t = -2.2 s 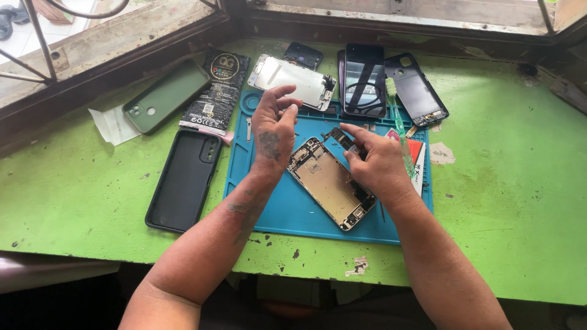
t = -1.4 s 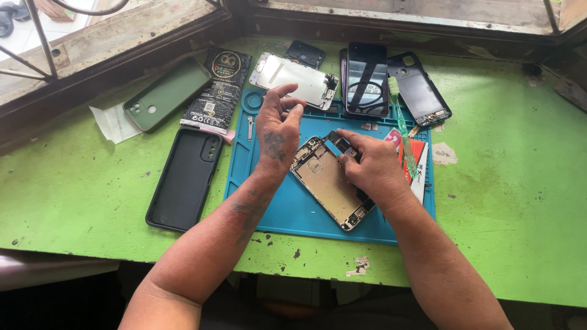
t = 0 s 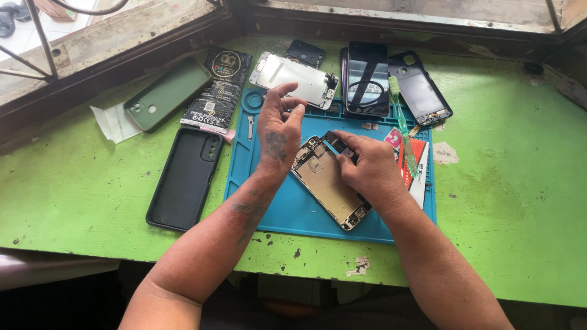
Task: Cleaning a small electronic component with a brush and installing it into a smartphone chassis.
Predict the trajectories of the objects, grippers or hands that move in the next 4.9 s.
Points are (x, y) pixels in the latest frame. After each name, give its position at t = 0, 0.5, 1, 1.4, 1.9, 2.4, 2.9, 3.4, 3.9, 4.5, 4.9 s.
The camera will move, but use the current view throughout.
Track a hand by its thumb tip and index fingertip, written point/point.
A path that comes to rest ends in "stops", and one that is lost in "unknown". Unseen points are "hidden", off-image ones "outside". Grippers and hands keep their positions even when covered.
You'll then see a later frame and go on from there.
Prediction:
left hand: (301, 108)/(298, 84) (300, 109)/(297, 84) (298, 109)/(296, 84) (300, 111)/(301, 87) (282, 136)/(285, 117) (281, 139)/(282, 119) (290, 131)/(292, 111) (287, 139)/(297, 116) stops

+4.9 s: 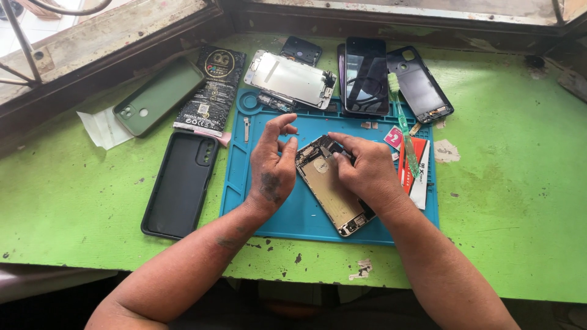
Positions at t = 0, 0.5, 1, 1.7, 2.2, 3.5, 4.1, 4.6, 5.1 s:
black phone logic board: (338, 152) (337, 156) (336, 161) (334, 162) (333, 166) stops
left hand: (287, 139)/(294, 114) (290, 141)/(297, 116) (294, 144)/(301, 121) (295, 144)/(305, 123) (303, 149)/(314, 138) (303, 156)/(309, 150) (302, 156)/(305, 154) stops
right hand: (337, 153)/(329, 133) (343, 160)/(335, 140) (338, 164)/(332, 141) (337, 165)/(329, 142) (338, 170)/(330, 145) (337, 178)/(330, 150) (338, 178)/(327, 151) (337, 176)/(325, 152) (336, 172)/(324, 149)

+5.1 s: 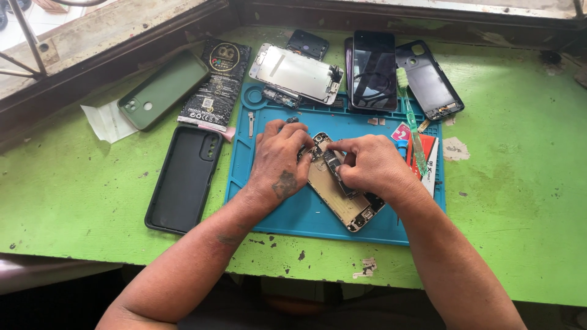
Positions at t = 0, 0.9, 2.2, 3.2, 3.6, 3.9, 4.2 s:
left hand: (307, 155)/(308, 149) (307, 155)/(306, 152) (298, 150)/(307, 149) (293, 149)/(309, 152) stops
right hand: (341, 170)/(329, 146) (339, 169)/(328, 143) (344, 168)/(333, 130) stops

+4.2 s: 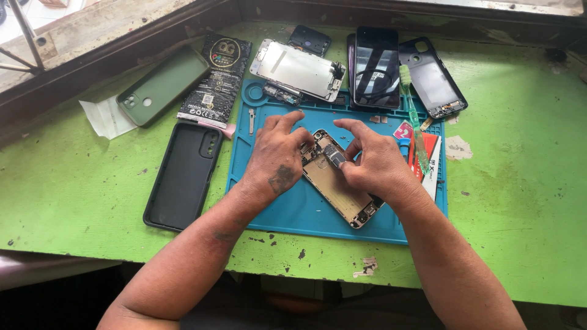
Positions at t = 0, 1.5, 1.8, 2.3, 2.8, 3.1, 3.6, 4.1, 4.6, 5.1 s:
black phone logic board: (338, 160) (337, 157) (337, 157) (337, 158) (338, 158) (337, 157) (343, 154) stops
left hand: (295, 144)/(307, 148) (297, 141)/(310, 146) (294, 140)/(307, 135) (295, 141)/(307, 137) (294, 141)/(306, 137) (292, 139)/(305, 135) (290, 137)/(303, 129) stops
right hand: (344, 165)/(335, 124) (344, 164)/(336, 113) (345, 165)/(339, 112) (347, 163)/(342, 110) (346, 163)/(343, 106) (346, 161)/(344, 104) (352, 156)/(353, 99) stops

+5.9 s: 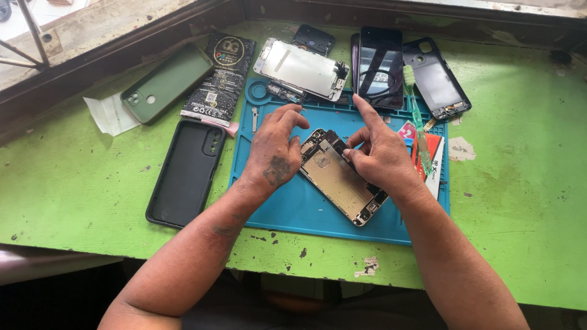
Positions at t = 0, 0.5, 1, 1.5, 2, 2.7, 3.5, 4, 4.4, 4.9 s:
right hand: (349, 154)/(356, 96) (350, 154)/(355, 97) (348, 155)/(352, 98) (347, 157)/(351, 98) (346, 159)/(350, 101) (344, 156)/(347, 100) (343, 157)/(345, 101) (345, 157)/(343, 100) (346, 157)/(343, 99) (354, 152)/(350, 99)

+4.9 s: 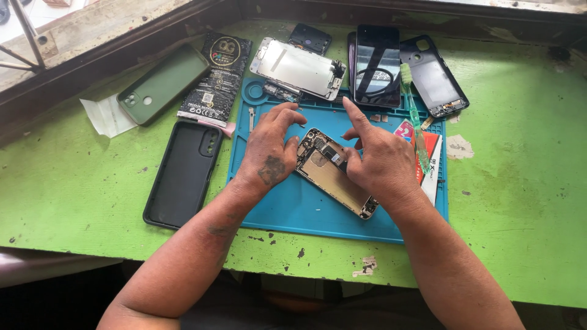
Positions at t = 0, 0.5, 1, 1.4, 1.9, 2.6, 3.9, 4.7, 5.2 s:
black phone logic board: (335, 158) (335, 158) (336, 168) (330, 168) (330, 168) (325, 171) stops
open gold smartphone chassis: (339, 174) (337, 174) (330, 181) (323, 180) (324, 181) (315, 181) stops
left hand: (292, 138)/(303, 123) (300, 189)/(318, 110) (294, 163)/(304, 96) (288, 159)/(303, 97) (284, 163)/(306, 96) (282, 164)/(307, 96) (317, 185)/(323, 138) (317, 184)/(315, 141) (313, 154)/(312, 144)

